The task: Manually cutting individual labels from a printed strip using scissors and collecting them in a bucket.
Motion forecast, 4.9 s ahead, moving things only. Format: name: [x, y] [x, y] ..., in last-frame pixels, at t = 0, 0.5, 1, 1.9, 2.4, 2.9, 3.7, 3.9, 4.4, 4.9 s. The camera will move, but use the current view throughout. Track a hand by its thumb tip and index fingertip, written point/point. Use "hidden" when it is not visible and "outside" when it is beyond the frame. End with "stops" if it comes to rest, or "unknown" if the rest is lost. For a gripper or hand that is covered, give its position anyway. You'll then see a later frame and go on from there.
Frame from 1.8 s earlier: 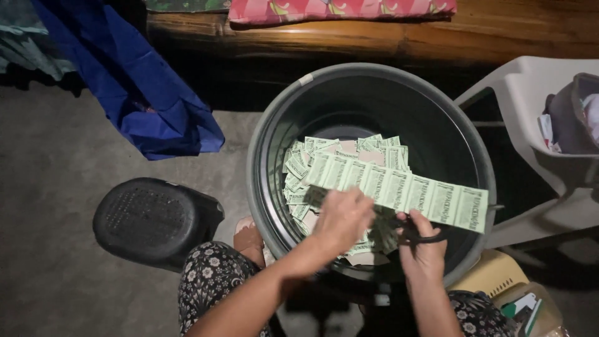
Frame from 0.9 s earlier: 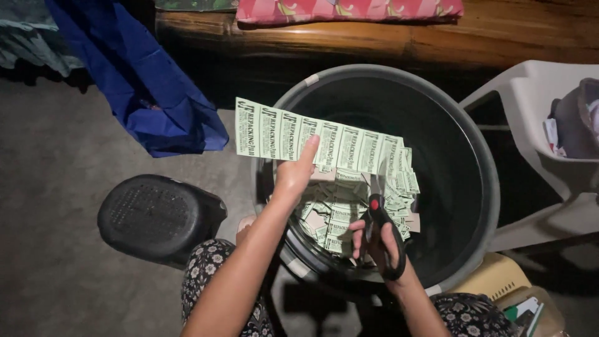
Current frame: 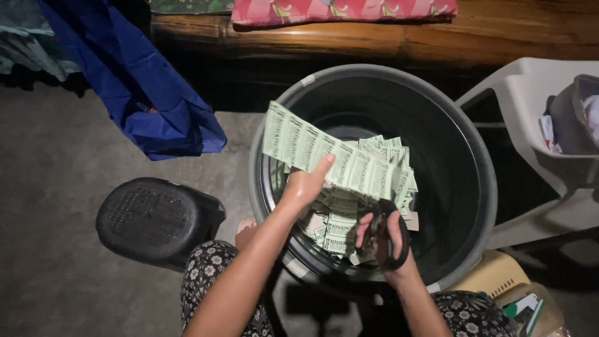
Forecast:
black scissors with red pivot: [387, 210] [361, 213] [364, 209] [380, 201] [355, 214] [355, 212] [372, 212] [381, 206] [359, 214] [362, 209]
green printed label strip: [329, 157] [313, 148] [317, 150] [328, 162] [317, 157] [321, 159] [334, 171] [336, 163] [327, 147] [337, 157]
left hand: [334, 154]/[318, 164] [319, 146]/[325, 183] [325, 148]/[318, 184] [339, 165]/[327, 195] [332, 156]/[330, 191] [335, 158]/[336, 195] [357, 179]/[345, 209] [350, 164]/[344, 198] [316, 144]/[318, 156] [327, 152]/[325, 192]
right hand: [397, 213]/[362, 222] [374, 228]/[339, 234] [378, 224]/[342, 234] [382, 212]/[364, 231] [369, 228]/[333, 235] [370, 228]/[335, 235] [381, 218]/[353, 231] [390, 216]/[365, 230] [372, 232]/[336, 236] [368, 222]/[349, 242]

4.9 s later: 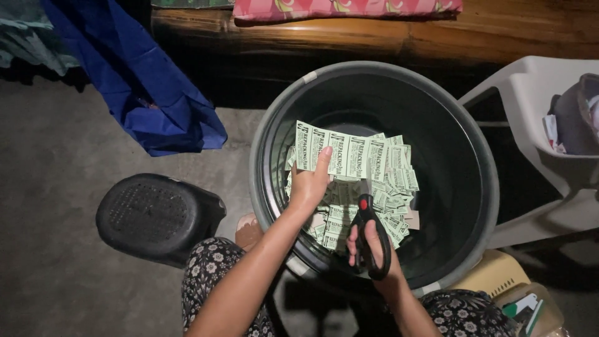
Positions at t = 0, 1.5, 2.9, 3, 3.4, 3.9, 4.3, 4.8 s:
black scissors with red pivot: [364, 207] [355, 212] [356, 211] [357, 211] [368, 206] [350, 217] [349, 214] [358, 210]
green printed label strip: [340, 154] [340, 160] [350, 160] [352, 160] [356, 171] [337, 153] [349, 163] [351, 171]
left hand: [330, 150]/[327, 190] [335, 156]/[300, 170] [339, 158]/[334, 179] [339, 157]/[334, 177] [354, 169]/[354, 169] [330, 151]/[321, 150] [342, 162]/[330, 155] [356, 171]/[357, 189]
right hand: [370, 221]/[351, 240] [362, 226]/[342, 245] [359, 225]/[342, 244] [360, 225]/[343, 243] [373, 221]/[350, 234] [360, 236]/[331, 240] [357, 230]/[337, 242] [361, 225]/[342, 241]

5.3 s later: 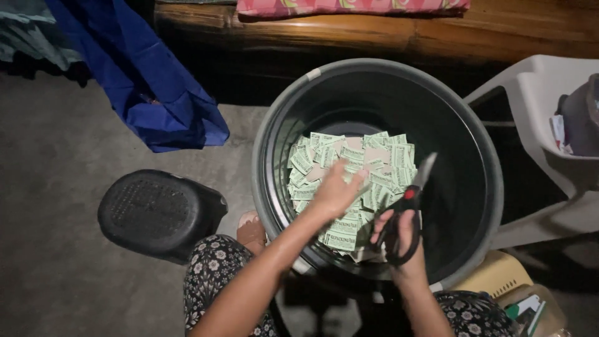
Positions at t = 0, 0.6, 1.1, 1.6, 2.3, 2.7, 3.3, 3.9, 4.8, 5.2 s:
black scissors with red pivot: [409, 197] [418, 199] [434, 200] [365, 209] [367, 205] [372, 202] [366, 208] [352, 211] [376, 200] [369, 206]
green printed label strip: hidden [374, 170] [341, 148] [284, 132] [301, 142] [312, 148] [292, 144] [311, 154] [321, 153] [307, 135]
left hand: [367, 172]/[349, 158] [330, 193]/[341, 192] [389, 202]/[352, 210] [319, 137]/[326, 169] [335, 147]/[336, 185] [346, 157]/[336, 190] [337, 146]/[341, 185] [347, 159]/[341, 194] [350, 152]/[342, 183] [307, 128]/[312, 162]
right hand: [410, 213]/[382, 218] [399, 210]/[387, 220] [388, 215]/[398, 196] [376, 227]/[345, 236] [371, 221]/[353, 237] [377, 215]/[359, 233] [380, 223]/[343, 228] [357, 226]/[339, 242] [383, 213]/[359, 229] [380, 220]/[346, 225]

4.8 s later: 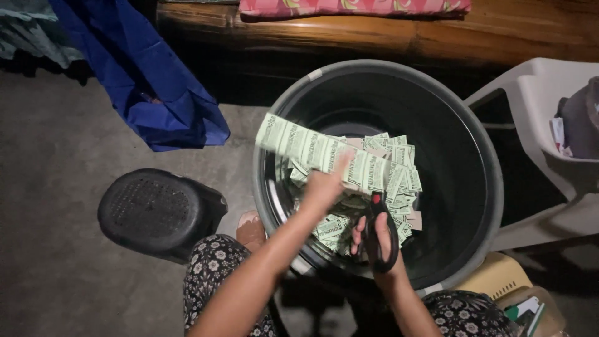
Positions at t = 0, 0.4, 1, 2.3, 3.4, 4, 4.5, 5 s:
black scissors with red pivot: [377, 201] [370, 207] [363, 207] [356, 213] [354, 212] [363, 207] [378, 202] [360, 211]
green printed label strip: [322, 154] [309, 136] [334, 152] [321, 149] [338, 157] [350, 167] [347, 161] [338, 145]
left hand: [351, 153]/[343, 184] [308, 129]/[313, 163] [331, 145]/[328, 185] [329, 149]/[332, 191] [355, 167]/[345, 200] [353, 165]/[349, 200] [329, 135]/[322, 141] [311, 134]/[323, 143]
right hand: [384, 214]/[360, 230] [380, 221]/[346, 227] [365, 222]/[347, 238] [370, 231]/[332, 236] [367, 228]/[333, 236] [369, 221]/[349, 238] [386, 214]/[361, 230] [371, 229]/[335, 233]

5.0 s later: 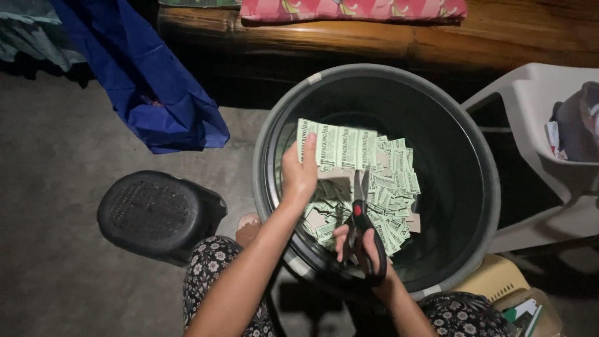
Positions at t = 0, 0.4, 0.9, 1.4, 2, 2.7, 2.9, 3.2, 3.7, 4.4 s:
black scissors with red pivot: [359, 213] [362, 209] [371, 205] [361, 213] [356, 213] [367, 204] [365, 210] [346, 218] stops
green printed label strip: [338, 147] [349, 156] [355, 168] [336, 152] [351, 163] [355, 176] [338, 158] [338, 159] [345, 166] [356, 165]
left hand: [312, 136]/[323, 145] [325, 144]/[325, 167] [338, 154]/[331, 177] [321, 145]/[319, 168] [338, 156]/[336, 178] [351, 166]/[349, 172] [330, 151]/[343, 162] [329, 151]/[337, 174] [337, 158]/[339, 181] [334, 156]/[341, 175]
right hand: [371, 231]/[335, 235] [368, 223]/[348, 241] [379, 219]/[356, 237] [374, 231]/[336, 235] [364, 227]/[343, 245] [372, 215]/[356, 234] [371, 229]/[344, 237] [358, 235]/[328, 242] [354, 233]/[327, 242] [352, 231]/[334, 244]

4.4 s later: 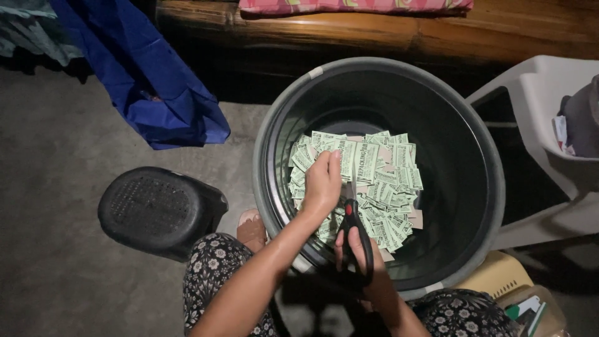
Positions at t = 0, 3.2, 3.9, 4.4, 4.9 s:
black scissors with red pivot: [350, 212] [474, 243] [472, 207] [476, 220] [471, 224]
bunch of green label strips: hidden [397, 123] [396, 91] [369, 155] [373, 159]
left hand: [335, 152]/[342, 171] [351, 144]/[348, 140] [357, 88]/[359, 71] [361, 172]/[354, 153] [373, 185]/[367, 150]
right hand: [352, 228]/[334, 241] [462, 267]/[433, 270] [459, 224]/[439, 228] [464, 238]/[434, 259] [461, 246]/[430, 248]

